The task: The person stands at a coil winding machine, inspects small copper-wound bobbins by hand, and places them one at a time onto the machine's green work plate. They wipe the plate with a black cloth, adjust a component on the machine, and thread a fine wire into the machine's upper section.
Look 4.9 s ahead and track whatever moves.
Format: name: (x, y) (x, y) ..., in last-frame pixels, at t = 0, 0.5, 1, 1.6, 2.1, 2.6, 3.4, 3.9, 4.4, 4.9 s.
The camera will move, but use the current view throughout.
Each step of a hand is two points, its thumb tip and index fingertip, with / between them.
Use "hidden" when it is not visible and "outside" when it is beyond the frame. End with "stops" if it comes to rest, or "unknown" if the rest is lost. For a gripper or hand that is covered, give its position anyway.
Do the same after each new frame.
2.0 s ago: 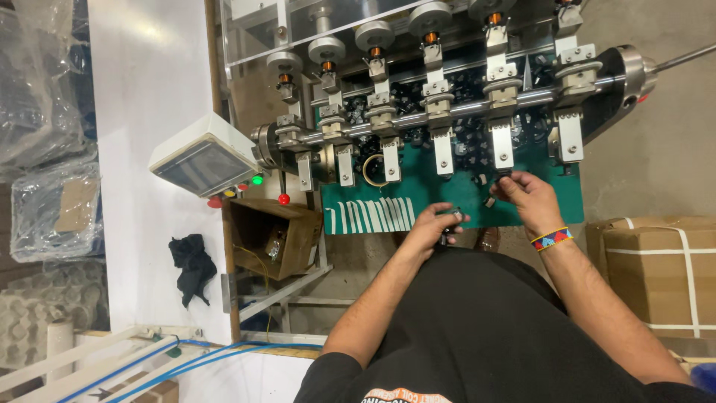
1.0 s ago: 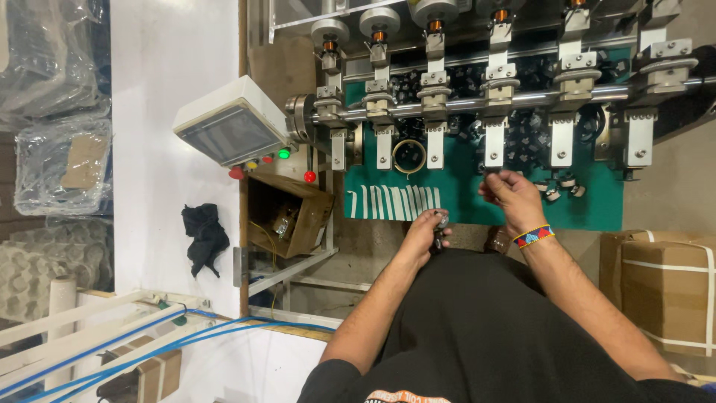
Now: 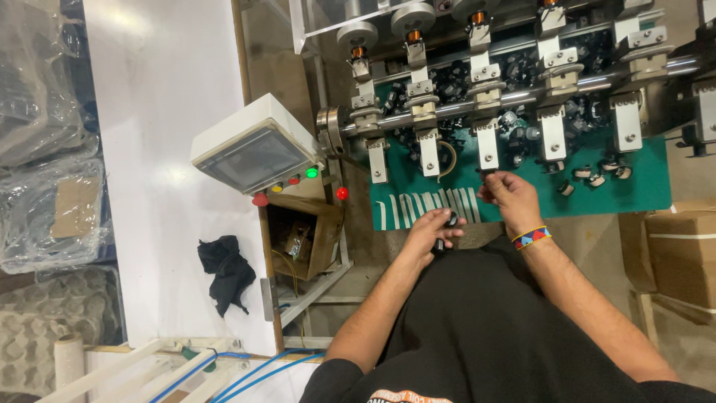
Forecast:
bunch of taped coils: (595, 176) (595, 176) (595, 176) (595, 176) (595, 176) (595, 176) (598, 164) (591, 161) (597, 166) (599, 180)
black plastic bobbin: hidden (438, 216) (430, 182) stops
black plastic bobbin: hidden hidden hidden (387, 208) (376, 188) stops
left hand: (446, 209)/(451, 212) (434, 198)/(441, 199) (413, 218)/(418, 214) (384, 202)/(398, 200) (380, 202)/(387, 201) (381, 194)/(391, 193) (425, 252)/(423, 262) (453, 293)/(453, 302) stops
right hand: (487, 172)/(480, 176) (444, 217)/(442, 207) (439, 178)/(435, 177) (400, 203)/(398, 198) (386, 184)/(385, 184) (400, 208)/(402, 195) (526, 174)/(547, 144) (549, 192)/(537, 164) (560, 188)/(545, 171) (557, 200)/(544, 169)

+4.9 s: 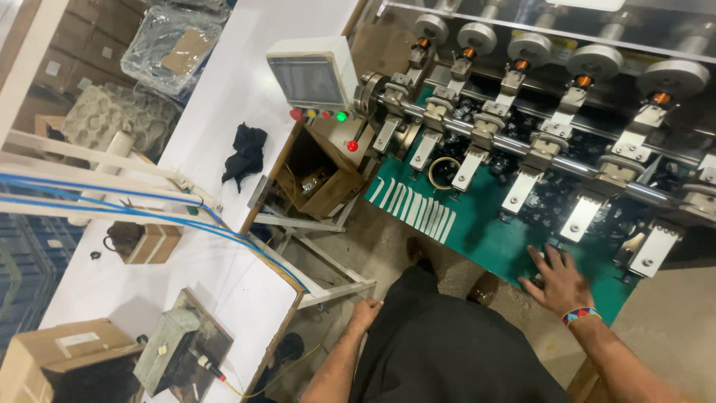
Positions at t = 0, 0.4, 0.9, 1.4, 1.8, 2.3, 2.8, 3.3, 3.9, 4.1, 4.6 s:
black cloth: (244, 154) (244, 154) (244, 154) (244, 154) (244, 154) (244, 154) (254, 152) (346, 234) (417, 224) (457, 235) (516, 289)
bunch of taped coils: (548, 266) (538, 266) (536, 256) (362, 257) (224, 306) (147, 270) (147, 270) (147, 270) hidden hidden hidden
left hand: (390, 294)/(385, 299) (387, 296)/(381, 303) (382, 301)/(377, 305) (366, 290)/(365, 290) (349, 285)/(351, 279) (321, 251)/(318, 243) (270, 178)/(263, 168) (339, 266)/(348, 265) (388, 228)/(433, 215) (422, 239)/(473, 238) (488, 326)/(516, 288)
right hand: (521, 276)/(528, 244) (524, 271)/(525, 246) (525, 246)/(533, 235) (388, 253)/(385, 245) (279, 308)/(272, 301) (259, 257)/(251, 245) (396, 256)/(403, 251) (343, 217)/(345, 210) (412, 242)/(419, 213) (444, 249)/(455, 226) (501, 275)/(505, 261)

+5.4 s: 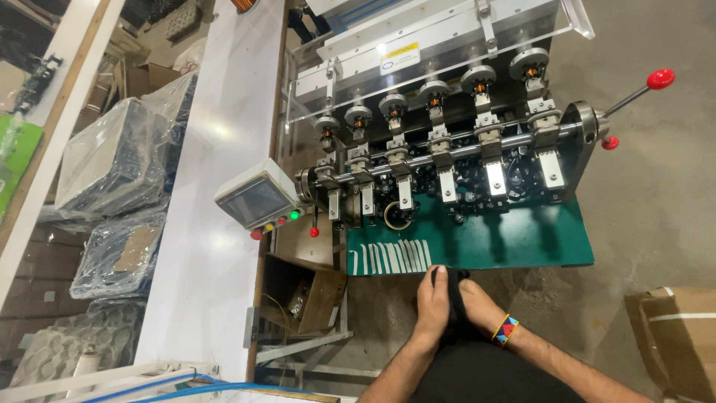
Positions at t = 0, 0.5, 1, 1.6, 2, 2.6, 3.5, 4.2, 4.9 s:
black cloth: (454, 300) (521, 244) (529, 223) (509, 234) (583, 233) (450, 242) (467, 231) (462, 295) (401, 309)
left hand: (437, 267)/(449, 269) (476, 294)/(475, 280) (388, 351)/(380, 344) (361, 368)/(357, 382) (376, 347)/(377, 350) (379, 350)/(379, 357) (383, 369)/(384, 377) (461, 282)/(445, 259) (370, 290)/(375, 296)
right hand: (444, 279)/(433, 282) (517, 243)/(533, 233) (512, 230)/(527, 219) (498, 241)/(512, 227) (552, 236)/(578, 228) (440, 243)/(443, 227) (460, 238)/(462, 218) (462, 265)/(454, 259) (411, 283)/(404, 268)

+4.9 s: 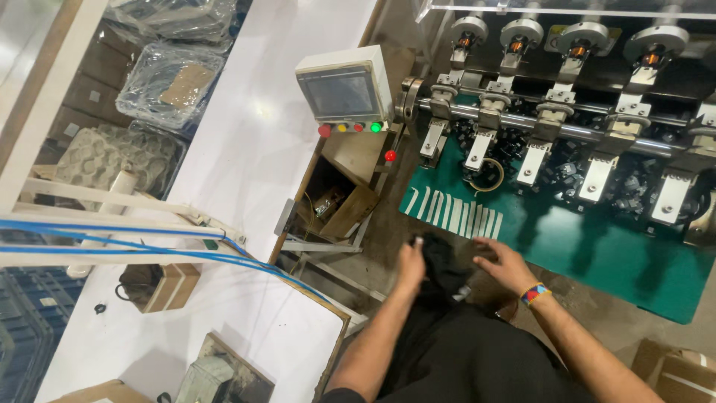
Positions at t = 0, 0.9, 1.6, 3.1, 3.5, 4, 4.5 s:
black cloth: (442, 266) (266, 221) stops
roll of masking tape: (486, 175) (492, 190) (564, 315) (564, 311) (547, 307) (555, 314) (547, 321)
left hand: (418, 235)/(419, 241) (422, 222)/(419, 202) (565, 288)/(558, 277) (574, 261)/(579, 244) (540, 299)/(534, 285) (562, 261)/(565, 239) (555, 249)/(545, 240)
right hand: (473, 253)/(471, 233) (483, 208)/(488, 206) (565, 302)/(550, 309) (570, 276)/(547, 288) (546, 285)/(545, 286) (555, 277)/(537, 293) (538, 303)/(530, 306)

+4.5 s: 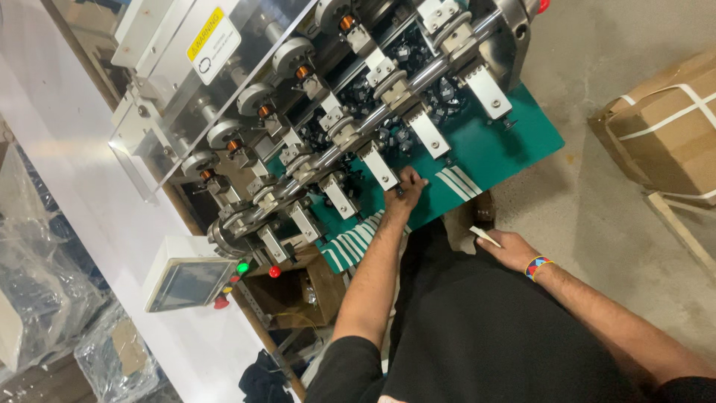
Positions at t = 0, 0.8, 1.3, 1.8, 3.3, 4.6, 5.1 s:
roll of masking tape: (487, 237) (474, 233) (465, 231) (455, 226) (508, 143) (484, 130) (484, 130)
short lever with red knob: (274, 271) (274, 271) (274, 271) (274, 271) (274, 271) (281, 259) (290, 255)
left hand: (437, 180)/(425, 180) (442, 182)/(425, 168) (452, 210)/(439, 207) (441, 203)/(420, 188) (308, 270)/(316, 270) (273, 252)/(288, 245) (246, 261)/(269, 236)
right hand: (468, 234)/(469, 235) (449, 205)/(456, 222) (449, 223)/(447, 232) (431, 222)/(441, 231) (504, 166)/(498, 152) unknown

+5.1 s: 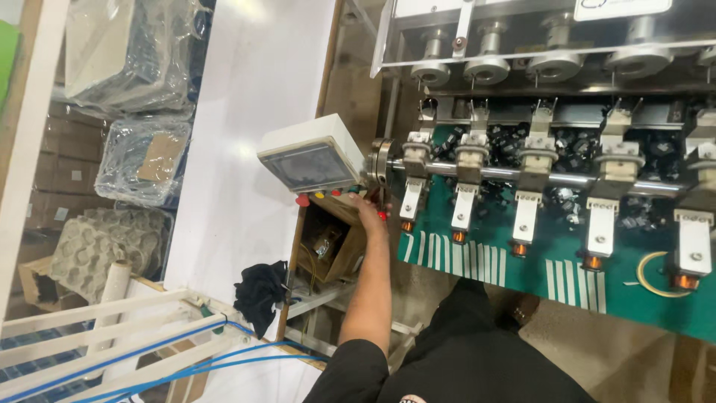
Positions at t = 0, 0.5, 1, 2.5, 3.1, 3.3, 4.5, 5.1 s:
roll of masking tape: (665, 274) (665, 274) (666, 268) (554, 314) (548, 329) (547, 325) (531, 313) (530, 322)
left hand: (348, 188)/(379, 185) (353, 197)/(382, 193) (502, 298)/(494, 293) (545, 315)/(534, 303) (530, 272)/(525, 268) (536, 261)/(534, 260) (526, 259)/(527, 253) (514, 292)/(509, 282)
right hand: (675, 133)/(691, 131) outside (659, 282)/(655, 270) (546, 327)/(549, 307) (543, 308)/(530, 323) (544, 299)/(529, 315) (530, 284)/(515, 304) (519, 305)/(508, 312)

